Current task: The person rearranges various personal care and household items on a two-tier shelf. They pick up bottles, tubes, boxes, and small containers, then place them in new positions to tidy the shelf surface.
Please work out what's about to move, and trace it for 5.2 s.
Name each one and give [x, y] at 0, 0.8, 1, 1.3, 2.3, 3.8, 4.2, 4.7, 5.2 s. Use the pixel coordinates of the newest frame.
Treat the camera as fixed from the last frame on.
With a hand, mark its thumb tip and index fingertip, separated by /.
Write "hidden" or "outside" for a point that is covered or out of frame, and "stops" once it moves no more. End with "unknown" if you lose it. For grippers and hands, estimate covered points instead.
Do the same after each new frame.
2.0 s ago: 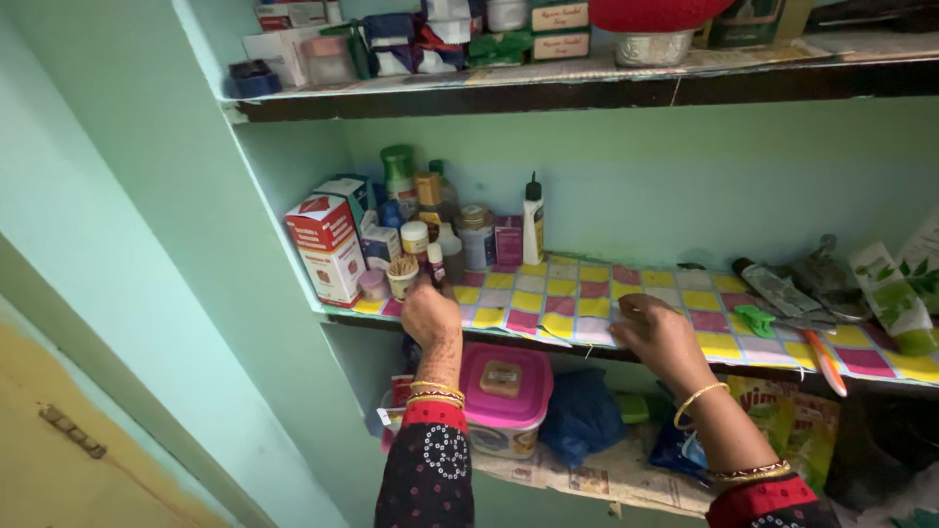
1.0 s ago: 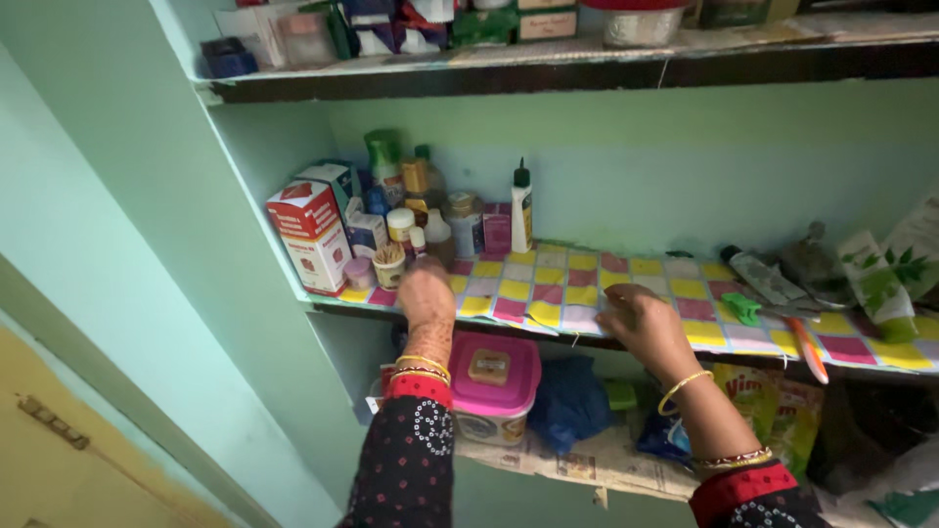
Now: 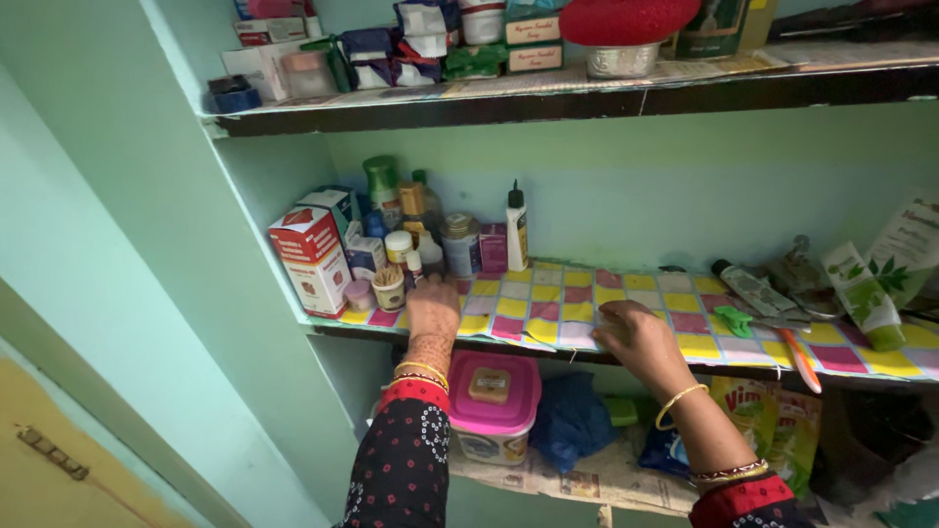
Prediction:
small dark cream tube: [750, 289] [750, 289] [750, 289] [752, 288] [653, 335] [462, 249] stops
left hand: [449, 290]/[447, 288] [618, 312]/[615, 300] [594, 291]/[591, 287] [574, 277]/[581, 295] [616, 341]/[639, 347] [458, 285]/[448, 279] [485, 285]/[481, 273] [491, 285]/[478, 284] [479, 288]/[477, 283]
right hand: [597, 334]/[608, 307] [642, 336]/[643, 331] [719, 305]/[730, 295] [766, 281]/[771, 270] [669, 288]/[659, 292] [625, 311]/[620, 290] stops

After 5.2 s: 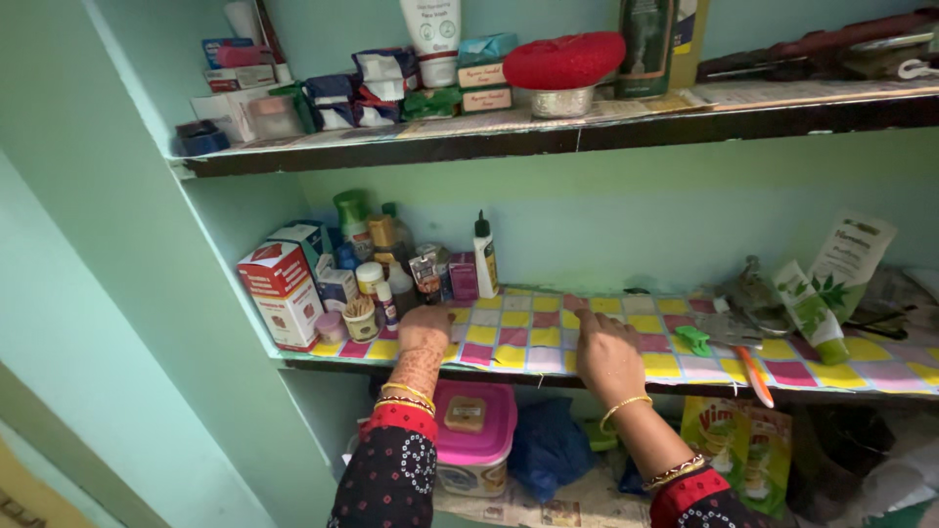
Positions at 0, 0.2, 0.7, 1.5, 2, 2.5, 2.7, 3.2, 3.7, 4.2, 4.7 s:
green plastic clip: [693, 340] [693, 340] [693, 340] [693, 340] [693, 340] [693, 340] [693, 340] [693, 340] [677, 332] [662, 324] [629, 330]
left hand: [451, 315]/[449, 310] [442, 318]/[441, 322] [438, 313]/[433, 318] [414, 252]/[423, 246] [412, 254]/[413, 246] [415, 249]/[423, 242] [474, 252]/[478, 238] [572, 309]/[578, 301] [578, 307]/[577, 299] [597, 310]/[591, 306] [620, 337]/[613, 323]
right hand: [586, 332]/[579, 313] [587, 332]/[580, 314] [588, 334]/[579, 311] [586, 332]/[579, 314] [587, 332]/[580, 312] [586, 333]/[579, 316] [584, 333]/[578, 313] [601, 320]/[600, 312] [636, 327]/[642, 304] [670, 329]/[669, 319] [639, 329]/[633, 319]

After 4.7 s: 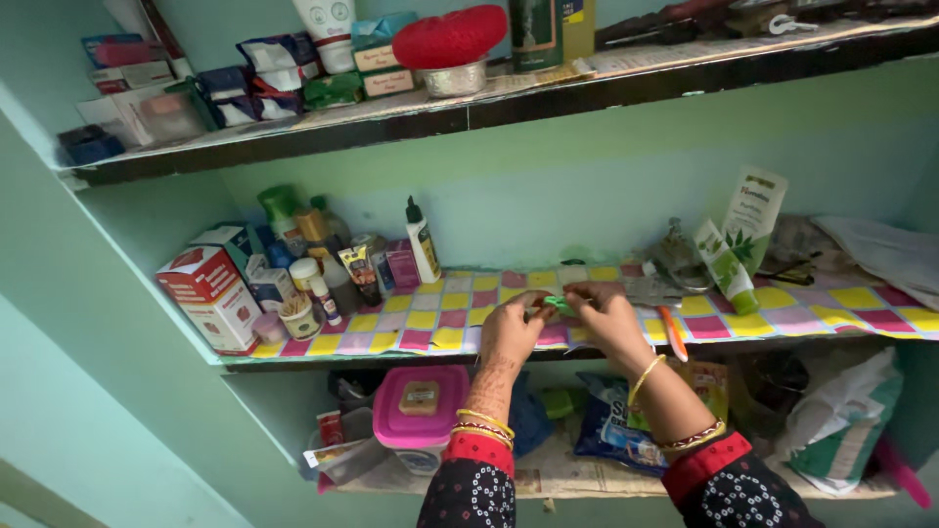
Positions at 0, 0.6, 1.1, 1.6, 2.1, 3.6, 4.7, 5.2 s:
left hand: [551, 310]/[545, 297] [534, 306]/[537, 295] [532, 308]/[529, 296] [532, 308]/[534, 299] [528, 303]/[532, 301] [530, 307]/[535, 296] stops
right hand: [569, 301]/[565, 292] [564, 314]/[566, 296] [567, 315]/[567, 307] [566, 316]/[564, 303] [559, 320]/[565, 301] [548, 322]/[567, 320] [554, 324]/[566, 302] [558, 323]/[573, 316]

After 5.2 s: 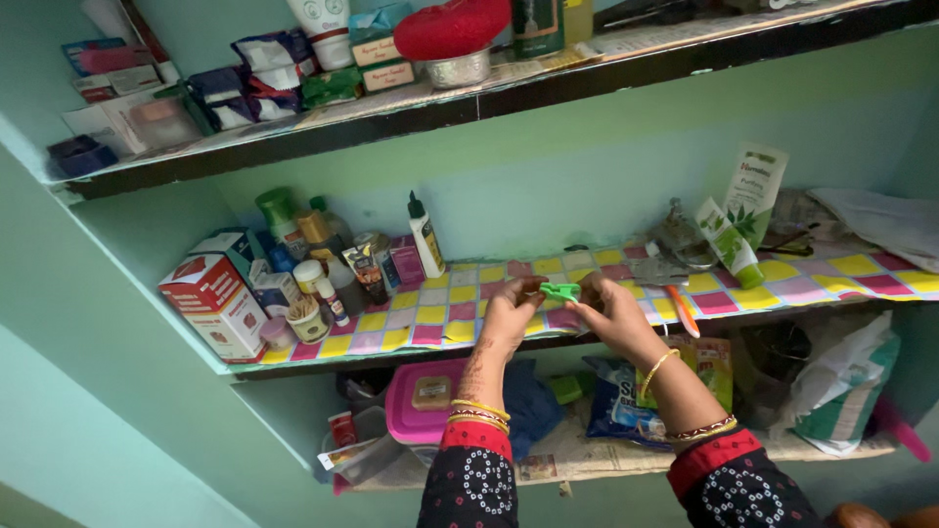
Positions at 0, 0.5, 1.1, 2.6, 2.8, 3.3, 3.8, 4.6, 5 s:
green plastic clip: [559, 292] [561, 291] [560, 290] [551, 281] [502, 266] [442, 271] [449, 268] [459, 264] [459, 264]
left hand: [541, 296]/[544, 282] [543, 297]/[547, 287] [544, 294]/[546, 285] [537, 289]/[534, 283] [485, 280]/[482, 273] [434, 279]/[426, 277] [459, 267]/[460, 269] [505, 280]/[503, 277] [506, 281]/[505, 278]
right hand: [569, 307]/[583, 299] [572, 305]/[581, 297] [568, 305]/[576, 295] [570, 303]/[576, 286] [568, 302]/[571, 286] [576, 297]/[576, 286] [575, 296]/[575, 287] [603, 291]/[605, 285] [664, 270]/[689, 258]

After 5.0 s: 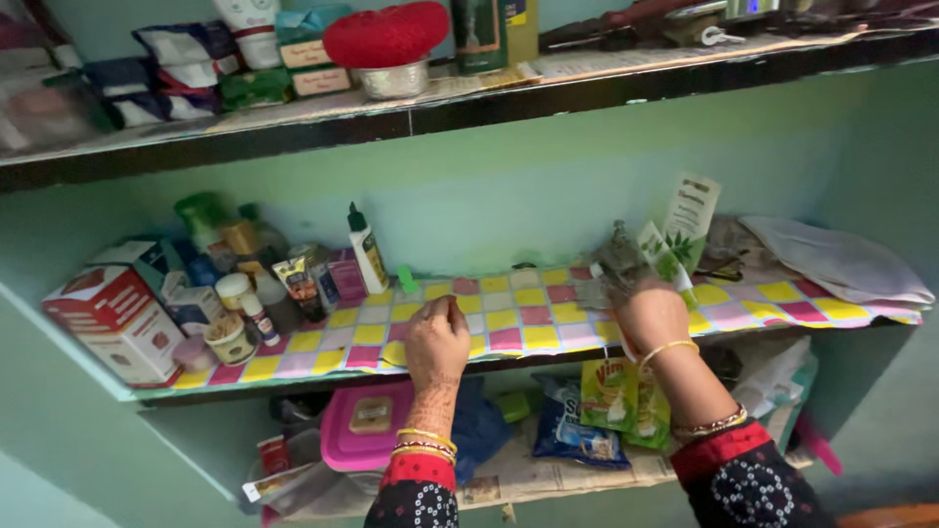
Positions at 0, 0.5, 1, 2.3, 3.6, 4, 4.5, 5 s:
silver pill blister strips: [596, 293] [528, 271] [483, 294] [474, 325] [475, 334] [478, 330] [456, 283] [487, 308]
left hand: [452, 304]/[452, 300] [454, 304]/[453, 302] [460, 307]/[452, 305] [459, 311]/[457, 308] [460, 310]/[471, 311] [473, 313]/[473, 315] [443, 271]/[445, 269] [485, 310]/[489, 305]
right hand: [612, 293]/[636, 281] [566, 298]/[562, 260] [507, 317]/[509, 281] [498, 315]/[494, 303] [498, 319]/[491, 307] [498, 317]/[493, 305] [507, 313]/[505, 283] [506, 304]/[500, 307]

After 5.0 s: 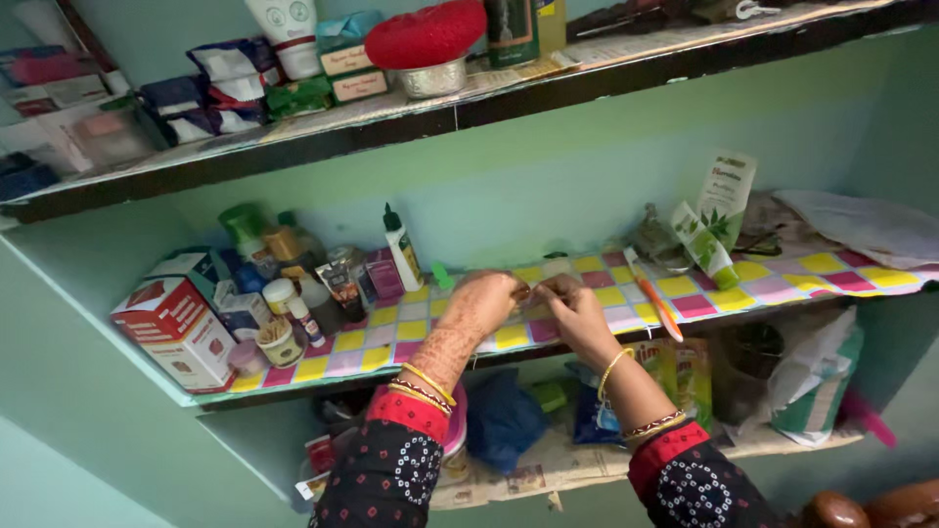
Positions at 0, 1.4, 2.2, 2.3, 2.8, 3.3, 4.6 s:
silver pill blister strips: [524, 295] [485, 278] [482, 272] [490, 269] [480, 275] stops
orange and white toothbrush: [653, 295] [653, 295] [653, 295] [653, 295] [653, 295] [637, 272] [579, 251]
left hand: [523, 297]/[526, 292] [486, 290]/[480, 287] [485, 282]/[493, 268] [486, 281]/[494, 260] [501, 295]/[495, 294] [523, 299]/[513, 312] [515, 295]/[507, 305]
right hand: [542, 290]/[536, 293] [542, 288]/[536, 276] [532, 294]/[528, 287] [533, 294]/[531, 288] [536, 296]/[533, 290] [644, 286]/[661, 292] [707, 270]/[736, 271]

